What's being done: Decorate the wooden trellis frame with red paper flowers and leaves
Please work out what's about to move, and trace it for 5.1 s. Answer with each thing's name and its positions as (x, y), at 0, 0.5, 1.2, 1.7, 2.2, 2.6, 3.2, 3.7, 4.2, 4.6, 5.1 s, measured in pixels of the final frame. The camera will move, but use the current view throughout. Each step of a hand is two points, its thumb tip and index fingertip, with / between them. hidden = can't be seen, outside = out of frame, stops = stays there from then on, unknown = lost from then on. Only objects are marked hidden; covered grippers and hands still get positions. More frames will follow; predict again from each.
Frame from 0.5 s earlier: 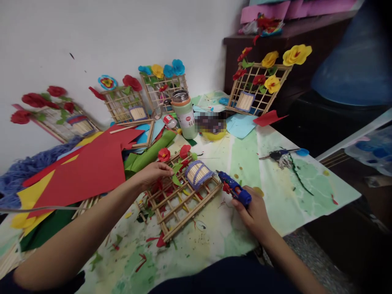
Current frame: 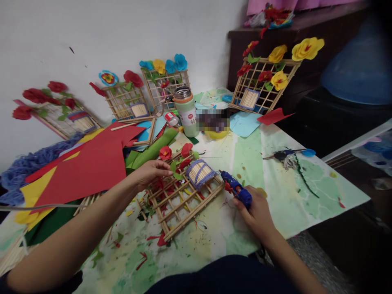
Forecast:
left hand: (175, 175)/(170, 170) (174, 177)/(170, 170) (178, 176)/(173, 174) (170, 171)/(164, 168) (175, 178)/(171, 176) (174, 177)/(171, 176) (175, 179)/(177, 168) (175, 179)/(178, 167) (175, 180)/(182, 167) (175, 180)/(181, 167) (157, 181)/(159, 174)
right hand: (234, 198)/(239, 203) (239, 192)/(245, 187) (230, 191)/(236, 184) (212, 182)/(213, 176) (185, 176)/(186, 175) (186, 177)/(186, 176) (186, 183)/(183, 180) (182, 190)/(183, 188) (183, 191)/(183, 190) (183, 191)/(183, 189) (202, 159)/(201, 155)

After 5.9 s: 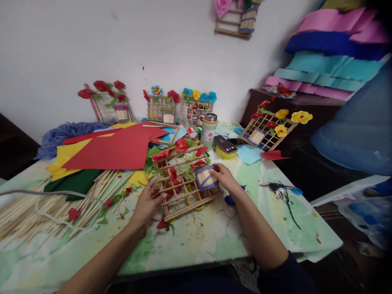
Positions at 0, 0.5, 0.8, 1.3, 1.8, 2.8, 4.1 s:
wooden trellis with red flowers and purple-trimmed basket: (186, 181) (185, 163) (187, 158) (187, 159) (184, 161) (183, 161) (184, 164)
left hand: (169, 192)/(161, 181) (166, 168)/(159, 156) (169, 165)/(163, 154) (170, 166)/(162, 154) (170, 167)/(164, 154) (170, 167)/(163, 154) (172, 169)/(167, 160)
right hand: (210, 169)/(210, 166) (211, 169)/(215, 159) (214, 169)/(217, 157) (214, 167)/(216, 158) (196, 169)/(191, 163) (192, 167)/(190, 159) (199, 164)/(195, 163)

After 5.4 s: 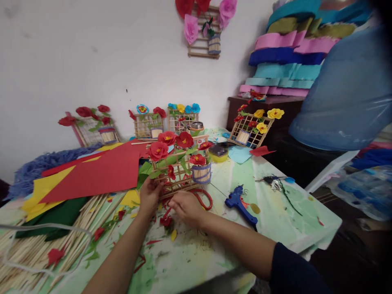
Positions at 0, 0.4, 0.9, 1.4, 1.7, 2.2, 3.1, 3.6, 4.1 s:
wooden trellis with red flowers and purple-trimmed basket: (178, 171) (178, 172) (179, 172) (172, 179) (171, 184) (171, 186) (173, 189) stops
left hand: (165, 181)/(161, 175) (165, 181)/(160, 173) (166, 182)/(159, 173) (159, 190)/(156, 183) (159, 194)/(156, 190) (159, 188)/(161, 185) (167, 175)/(168, 177) stops
right hand: (171, 199)/(173, 206) (183, 167)/(183, 175) (187, 164)/(185, 169) (180, 184)/(180, 187) (182, 173)/(182, 174) (170, 173)/(174, 171) (173, 171)/(172, 173) (173, 171)/(172, 174) (171, 169)/(171, 171)

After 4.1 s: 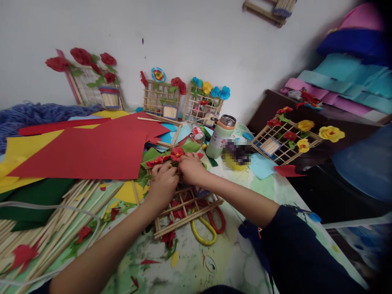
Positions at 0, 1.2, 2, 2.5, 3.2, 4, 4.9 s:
left hand: (178, 178)/(178, 183) (190, 173)/(187, 167) (200, 186)/(195, 182) (186, 176)/(185, 167) (188, 174)/(185, 169) (185, 175)/(182, 174) (183, 178)/(184, 172)
right hand: (183, 169)/(182, 169) (190, 166)/(185, 166) (199, 182)/(199, 163) (214, 193)/(208, 184) (204, 255)/(204, 264) (210, 249)/(209, 255) (206, 250)/(205, 257)

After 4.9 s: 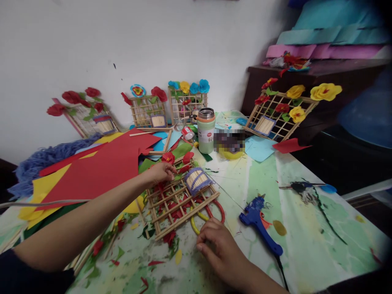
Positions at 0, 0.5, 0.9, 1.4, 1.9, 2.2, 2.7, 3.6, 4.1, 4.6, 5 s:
left hand: (175, 180)/(176, 174) (174, 180)/(177, 174) (175, 179)/(176, 173) (173, 179)/(176, 174) (173, 177)/(175, 173) (172, 177)/(176, 174) (172, 179)/(176, 175) (171, 179)/(173, 171) (169, 168)/(169, 164) (148, 211)/(141, 224) (158, 204)/(151, 208)
right hand: (199, 244)/(199, 251) (198, 234)/(193, 234) (179, 192)/(180, 185) (182, 179)/(182, 178) (179, 179)/(178, 174) (179, 177)/(178, 174) (175, 176)/(174, 172) (177, 187)/(175, 185) (182, 194)/(182, 197) (194, 215)/(195, 219) (194, 223)/(194, 226)

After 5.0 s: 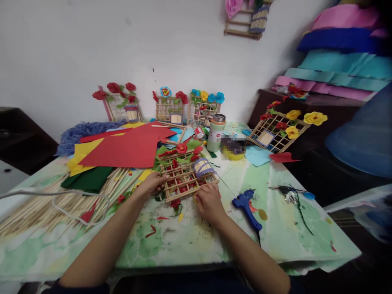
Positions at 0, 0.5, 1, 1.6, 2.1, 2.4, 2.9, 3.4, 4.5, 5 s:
wooden trellis with red flowers and purple-trimmed basket: (184, 175) (185, 171) (186, 164) stops
left hand: (172, 177)/(165, 180) (169, 177)/(163, 168) (168, 172)/(163, 162) (168, 174)/(164, 163) (168, 173)/(164, 163) (168, 173)/(164, 162) (168, 174)/(164, 161) (168, 175)/(163, 160) (169, 175)/(163, 163) (169, 174)/(164, 164)
right hand: (197, 196)/(196, 199) (197, 194)/(197, 196) (195, 195)/(195, 199) (185, 167)/(186, 171) (183, 168)/(182, 170) (187, 171)/(185, 170) (179, 179)/(175, 180) (173, 186)/(171, 187) (174, 189)/(172, 190) (178, 179)/(181, 187)

